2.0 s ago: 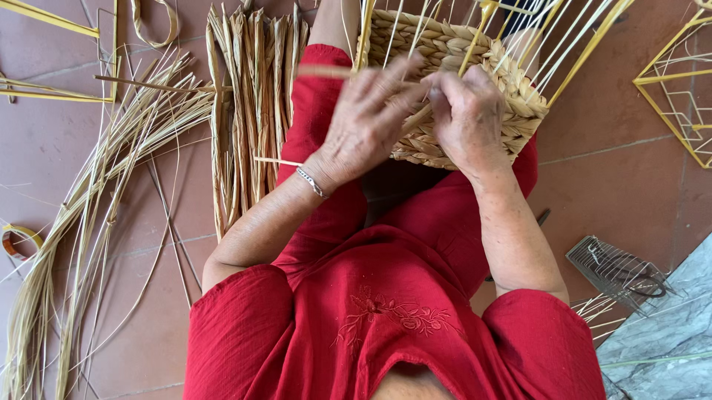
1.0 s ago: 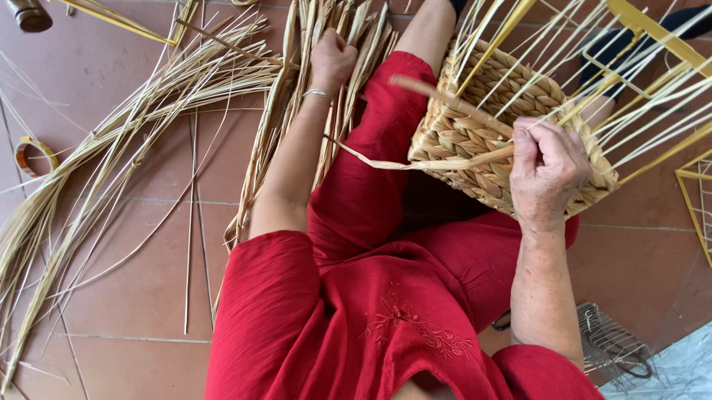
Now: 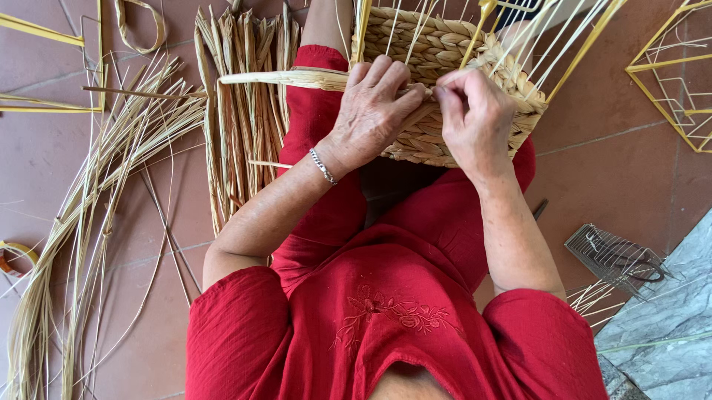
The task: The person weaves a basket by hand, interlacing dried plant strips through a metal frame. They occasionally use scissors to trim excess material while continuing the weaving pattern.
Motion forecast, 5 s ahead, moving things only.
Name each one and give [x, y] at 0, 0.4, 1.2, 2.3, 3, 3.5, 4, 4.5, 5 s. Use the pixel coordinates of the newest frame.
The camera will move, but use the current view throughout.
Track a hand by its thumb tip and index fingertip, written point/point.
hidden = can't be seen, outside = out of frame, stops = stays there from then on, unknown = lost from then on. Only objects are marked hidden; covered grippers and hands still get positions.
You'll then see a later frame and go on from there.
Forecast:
woven basket on yellow metal frame: [451, 87] [449, 88] [449, 92] [453, 92] [447, 90] [449, 90] [448, 90] [439, 89] [437, 99]
long dried plant strip: [317, 79] [324, 89] [301, 116] [294, 92] [307, 28] [294, 53] [252, 117] [242, 119] [241, 142]
left hand: [429, 107]/[424, 87] [349, 128]/[350, 119] [393, 65]/[395, 75] [352, 138]/[341, 136] [390, 72]/[384, 40] [329, 73]/[375, 94] [344, 93]/[336, 86] [334, 110]/[324, 115] [363, 68]/[375, 56]
right hand: [439, 83]/[445, 88] [425, 66]/[415, 67] [428, 83]/[429, 78] [405, 59]/[395, 60] [401, 87]/[401, 85] [393, 70]/[396, 69] [391, 67]/[395, 75] [376, 86]/[373, 81] [381, 71]/[392, 63]

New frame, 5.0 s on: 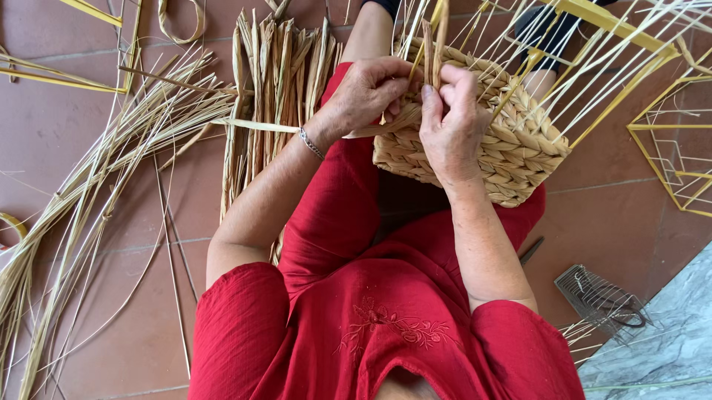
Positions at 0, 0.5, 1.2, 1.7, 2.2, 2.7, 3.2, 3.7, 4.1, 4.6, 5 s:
woven basket on yellow metal frame: [476, 117] [469, 108] [456, 115] [456, 110] [466, 108] [464, 106] [468, 106] [469, 103] [480, 106] [452, 100] [488, 126]
long dried plant strip: [278, 128] [272, 133] [315, 141] [313, 137] [251, 133] [263, 123] [268, 121] [224, 78] [324, 22] [473, 27] [450, 42]
long dried plant strip: hidden hidden hidden [236, 35] [239, 80] [275, 85] [279, 83] [260, 84] [270, 85] [398, 187] [417, 217]
left hand: [407, 76]/[420, 67] [373, 68]/[375, 62] [226, 62]/[258, 78] [233, 53]/[231, 47] [361, 73]/[350, 56] [396, 91]/[390, 79] [396, 104]/[397, 94] [368, 75]/[344, 75] [351, 65]/[344, 48] [381, 97]/[349, 42] [427, 125]/[412, 61]
right hand: [428, 82]/[441, 75] [413, 93]/[413, 70] [406, 95]/[409, 76] [412, 100]/[411, 81] [413, 90]/[420, 73] [420, 90]/[417, 72] [418, 95]/[426, 76] [411, 100]/[409, 79] [410, 86]/[417, 81] [577, 97]/[586, 77] [574, 154]/[610, 133]

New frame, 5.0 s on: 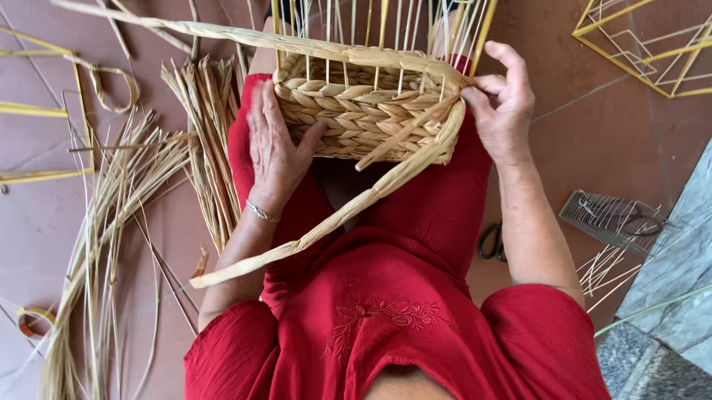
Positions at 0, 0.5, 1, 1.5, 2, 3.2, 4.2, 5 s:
long dried plant strip: [300, 46] [299, 53] [386, 21] [344, 33] [302, 19] [270, 110] [259, 114] [276, 106]
long dried plant strip: [350, 209] [333, 198] [334, 208] [333, 208] [337, 222] [352, 216] [312, 77] [313, 25]
left hand: [323, 124]/[267, 77] [412, 108]/[415, 92] [418, 79]/[416, 82] [444, 68]/[448, 46] [395, 101]/[402, 61] [394, 104]/[388, 100] [316, 94]/[323, 84] [419, 58]/[420, 49]
right hand: [466, 93]/[484, 60] [448, 89]/[451, 78] [454, 83]/[453, 77] [451, 89]/[457, 82] [441, 99]/[438, 89] [451, 105]/[436, 90] [436, 89]/[444, 83] [437, 94]/[444, 89]

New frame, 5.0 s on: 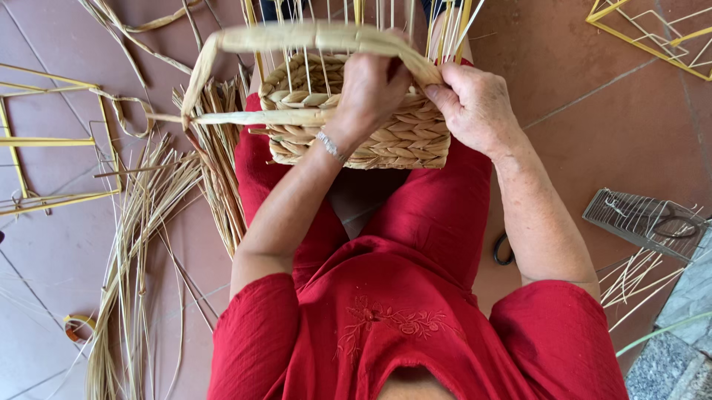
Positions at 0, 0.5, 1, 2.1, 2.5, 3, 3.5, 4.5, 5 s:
woven basket on yellow metal frame: [356, 109] [357, 109] [360, 106] [366, 105] [364, 110] [362, 110] [369, 108] [368, 109] [374, 107]
long dried plant strip: [267, 117] [252, 122] [233, 114] [354, 109] [323, 17] [319, 52] [269, 139] [260, 132] [262, 128]
long dried plant strip: [295, 36] [274, 70] [266, 159] [236, 122] [268, 130] [251, 207] [334, 182] [371, 27] [391, 13]
left hand: [403, 56]/[405, 47] [404, 134]/[399, 95] [355, 128]/[345, 125] [344, 90]/[318, 86] [390, 73]/[386, 45] [407, 142]/[407, 113] [347, 116]/[352, 109] [364, 74]/[364, 62] [360, 55]/[364, 20]
right hand: [426, 91]/[433, 85] [414, 95]/[418, 92] [417, 76]/[431, 94] [405, 104]/[401, 87] [416, 96]/[415, 76] [395, 86]/[405, 89] [398, 81]/[408, 89] [397, 79]/[404, 59] [372, 84]/[387, 85]

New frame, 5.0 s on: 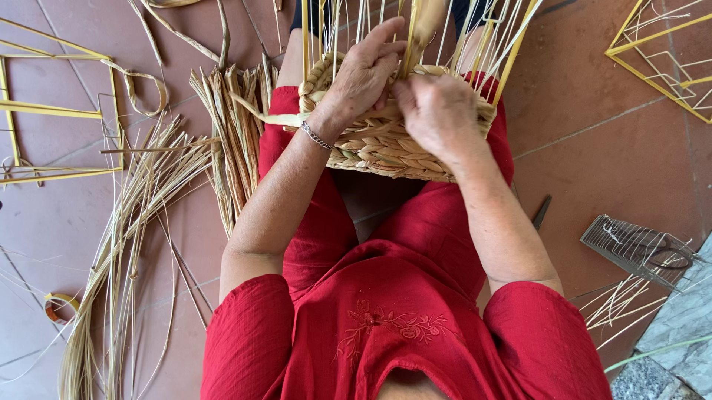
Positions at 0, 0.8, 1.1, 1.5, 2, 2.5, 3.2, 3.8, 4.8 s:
black-handled scissors: [540, 214] [540, 214] [540, 214] [540, 214] [540, 214] [540, 214] [540, 214] [540, 214] [531, 238]
long dried plant strip: [284, 119] [239, 123] [246, 127] [324, 140] [343, 136] stops
long dried plant strip: [425, 22] [364, 55] [382, 44] [335, 53] [329, 47] [305, 40] [326, 92] stops
left hand: [387, 59]/[396, 25] [331, 103]/[328, 85] [338, 84]/[347, 87] [282, 95]/[282, 94] [248, 86]/[259, 95] [210, 91]/[206, 95] [280, 101]/[279, 108] [462, 130]/[448, 127] [462, 119]/[461, 118]
right hand: [397, 89]/[411, 92] [417, 88]/[420, 79] [504, 91]/[521, 86] [500, 102]/[510, 93] [472, 109]/[485, 103] [477, 122]/[484, 123] [482, 121]/[493, 126] [479, 143]/[495, 136] [513, 240]/[536, 236]

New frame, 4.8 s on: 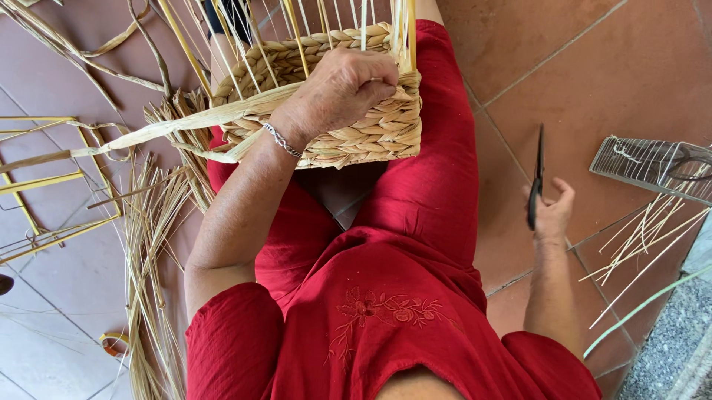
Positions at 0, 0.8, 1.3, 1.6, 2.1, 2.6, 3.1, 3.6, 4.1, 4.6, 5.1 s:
black-handled scissors: [537, 183] [470, 162] [461, 137] [452, 129] [457, 141] [457, 134] [442, 127] [477, 138] [484, 129] [504, 159] [460, 148]
long dried plant strip: [239, 152] [239, 152] [239, 152] [239, 152] [239, 152] [239, 152] [239, 152] [239, 152] [239, 152] [242, 135] [169, 194]
left hand: [394, 88]/[391, 88] [395, 86]/[393, 83] [392, 77]/[400, 71] [387, 81]/[389, 79] [388, 82]/[393, 73] [392, 75]/[397, 67] [386, 70]/[400, 65] [396, 74]/[388, 82] [395, 69]/[391, 68] [269, 140]/[255, 120] [287, 149]/[276, 133]
right hand: [522, 189]/[549, 178] [490, 194]/[487, 158] [506, 165]/[486, 127] [491, 168]/[481, 122] [485, 183]/[482, 138] [483, 173]/[482, 129] [469, 171]/[466, 121] [497, 170]/[496, 127] [501, 155]/[507, 120] [494, 187]/[510, 163] [363, 127]/[342, 98]

